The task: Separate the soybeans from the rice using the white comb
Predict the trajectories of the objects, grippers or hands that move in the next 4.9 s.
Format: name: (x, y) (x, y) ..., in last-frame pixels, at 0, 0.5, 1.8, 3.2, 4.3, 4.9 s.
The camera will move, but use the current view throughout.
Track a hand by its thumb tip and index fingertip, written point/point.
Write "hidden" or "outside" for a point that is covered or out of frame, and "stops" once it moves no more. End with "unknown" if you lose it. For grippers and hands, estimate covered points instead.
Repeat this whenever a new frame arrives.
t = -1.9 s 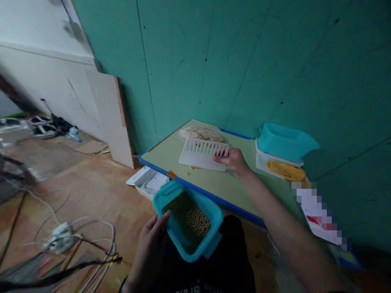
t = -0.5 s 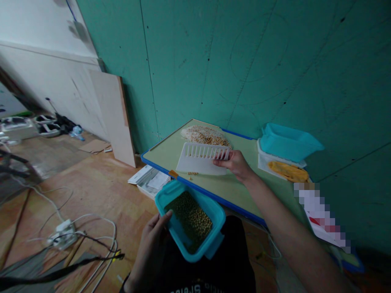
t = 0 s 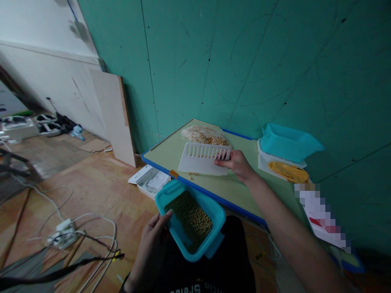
white slotted plastic comb: (204, 159) (205, 160) (207, 163) (225, 176) (224, 184) (212, 178)
left hand: (175, 211)/(176, 211) (175, 211)/(176, 213) (175, 211)/(175, 215) (178, 210)/(179, 213) (175, 205)/(179, 203) (174, 208)/(176, 208)
right hand: (213, 163)/(216, 159) (214, 164)/(217, 161) (215, 167)/(217, 161) (234, 180)/(236, 179) (233, 191)/(233, 192) (220, 183)/(220, 185)

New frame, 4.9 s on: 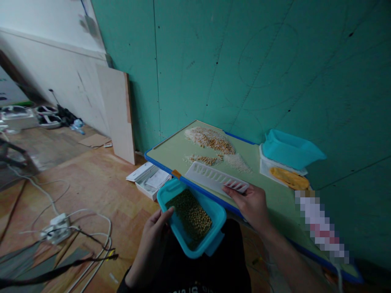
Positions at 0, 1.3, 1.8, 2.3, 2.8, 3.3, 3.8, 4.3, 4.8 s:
white slotted plastic comb: (216, 180) (219, 164) (211, 156) (205, 154) (201, 156) (200, 155) (196, 158) (191, 178) (222, 147)
teal plastic container with beans: (191, 217) (186, 217) (176, 206) (175, 202) (174, 202) (175, 203) (176, 202) (179, 204) (184, 213)
left hand: (176, 208)/(177, 209) (171, 209)/(173, 210) (161, 199)/(161, 203) (159, 196)/(162, 196) (159, 195)/(161, 198) (160, 195)/(160, 203) (160, 195)/(158, 206) (164, 197)/(163, 203) (168, 204)/(168, 211)
right hand: (224, 186)/(223, 187) (224, 171)/(223, 173) (215, 163)/(215, 161) (209, 160)/(211, 154) (206, 162)/(208, 154) (204, 161)/(206, 153) (202, 164)/(202, 157) (199, 184)/(192, 183) (227, 150)/(228, 146)

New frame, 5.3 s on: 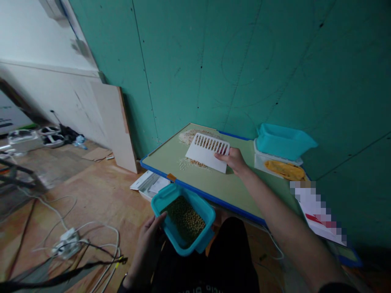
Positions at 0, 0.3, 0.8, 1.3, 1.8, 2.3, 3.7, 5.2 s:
white slotted plastic comb: (208, 152) (203, 155) (202, 156) (199, 158) (196, 161) (196, 161) (194, 165) (221, 175)
teal plastic container with beans: (181, 216) (180, 217) (182, 217) (182, 218) (183, 218) (183, 218) (187, 221) (187, 214)
right hand: (213, 155)/(215, 151) (210, 157)/(211, 153) (208, 160)/(209, 155) (205, 162)/(207, 157) (203, 164)/(205, 160) (203, 165)/(205, 161) (202, 169)/(202, 164) (228, 179)/(229, 176)

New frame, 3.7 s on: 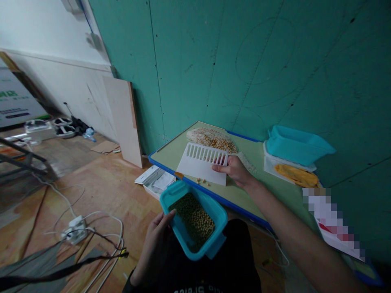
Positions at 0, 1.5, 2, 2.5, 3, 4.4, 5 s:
white slotted plastic comb: (203, 164) (231, 176) (226, 171) (203, 165) (195, 146) (241, 143) (236, 150)
left hand: (177, 210)/(179, 211) (179, 204)/(180, 205) (177, 202)/(178, 204) (177, 204)/(178, 207) (177, 206)/(177, 212) (185, 215)/(183, 212) (185, 218)/(183, 212)
right hand: (211, 168)/(211, 163) (239, 180)/(239, 178) (233, 177)/(234, 176) (210, 173)/(210, 175) (201, 160)/(201, 160) (244, 147)/(246, 146) (240, 154)/(242, 153)

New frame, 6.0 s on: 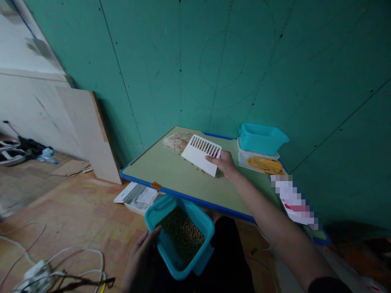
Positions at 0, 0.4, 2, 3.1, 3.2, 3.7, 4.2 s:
white slotted plastic comb: (202, 155) (199, 156) (184, 161) (202, 153) (202, 154) (198, 155) (194, 157)
teal plastic container with beans: (180, 235) (179, 235) (170, 217) (178, 232) stops
left hand: (164, 227)/(162, 231) (161, 226)/(161, 228) (152, 210)/(150, 217) (159, 227)/(160, 231) (160, 227)/(161, 228) (161, 227)/(162, 225) (162, 227)/(164, 225)
right hand: (205, 157)/(207, 153) (203, 158)/(204, 155) (190, 165)/(192, 163) (206, 153)/(208, 157) (205, 154)/(208, 158) (201, 156)/(204, 159) (199, 158)/(201, 161)

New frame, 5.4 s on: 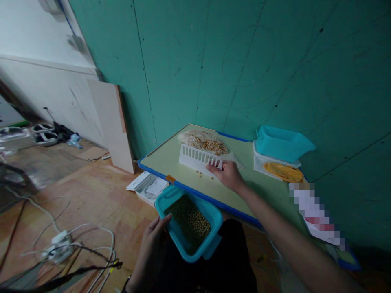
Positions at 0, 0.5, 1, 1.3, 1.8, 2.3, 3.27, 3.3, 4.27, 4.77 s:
white slotted plastic comb: (200, 160) (191, 190) (197, 169) (212, 158) (227, 152) (220, 155) (215, 156) (215, 156) (210, 161) (209, 164)
teal plastic container with beans: (189, 222) (190, 217) (191, 224) (190, 227) (191, 229) (193, 231) (194, 233) (194, 233) (198, 236) (200, 236)
left hand: (173, 212)/(174, 218) (175, 208)/(176, 209) (176, 214)/(178, 211) (177, 219)/(176, 215) (178, 222)/(176, 218) (181, 222)/(179, 220) (180, 222)/(179, 219) (180, 222)/(179, 219) (182, 222)/(184, 220) (185, 222)/(186, 219)
right hand: (206, 167)/(209, 174) (203, 197)/(195, 192) (207, 177)/(207, 184) (215, 167)/(218, 175) (232, 154)/(232, 156) (227, 156)/(226, 157) (222, 160)/(222, 159) (222, 160)/(221, 159) (218, 165)/(218, 165) (217, 168)/(218, 168)

